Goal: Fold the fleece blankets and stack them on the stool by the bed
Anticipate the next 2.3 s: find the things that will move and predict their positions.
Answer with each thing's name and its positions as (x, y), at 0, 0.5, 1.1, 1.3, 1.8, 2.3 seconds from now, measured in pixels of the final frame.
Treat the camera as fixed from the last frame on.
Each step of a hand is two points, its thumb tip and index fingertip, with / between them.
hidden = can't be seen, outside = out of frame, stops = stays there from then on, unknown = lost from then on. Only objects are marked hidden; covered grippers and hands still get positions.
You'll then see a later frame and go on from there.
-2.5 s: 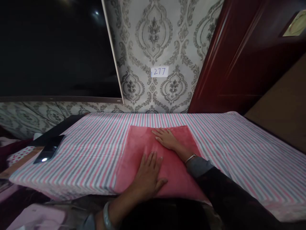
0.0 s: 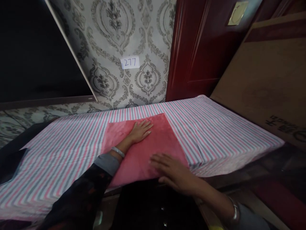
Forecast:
left hand: (151, 132)/(154, 125) (151, 131)/(154, 125) (150, 132)/(153, 124) (147, 129)/(147, 121) (120, 132)/(118, 126) (137, 126)/(135, 120)
right hand: (157, 179)/(148, 162) (169, 167)/(162, 152) (150, 123)/(149, 119) (151, 122)/(149, 119) (150, 123)/(149, 120) (143, 123)/(140, 118)

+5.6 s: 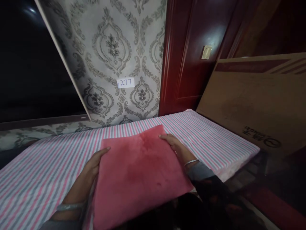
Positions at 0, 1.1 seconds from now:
folded pink fleece blanket: (139, 169) (157, 138)
left hand: (112, 150)/(115, 149) (115, 122)/(109, 114)
right hand: (158, 136)/(158, 138) (194, 116)/(194, 112)

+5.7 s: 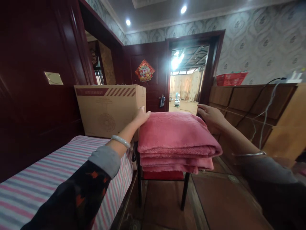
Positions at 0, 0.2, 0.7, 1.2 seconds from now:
left hand: (151, 112)/(148, 107) (170, 116)/(166, 108) (171, 123)/(167, 118) (165, 126)/(161, 118)
right hand: (195, 109)/(193, 106) (177, 113)/(175, 108) (176, 122)/(173, 117) (176, 121)/(173, 116)

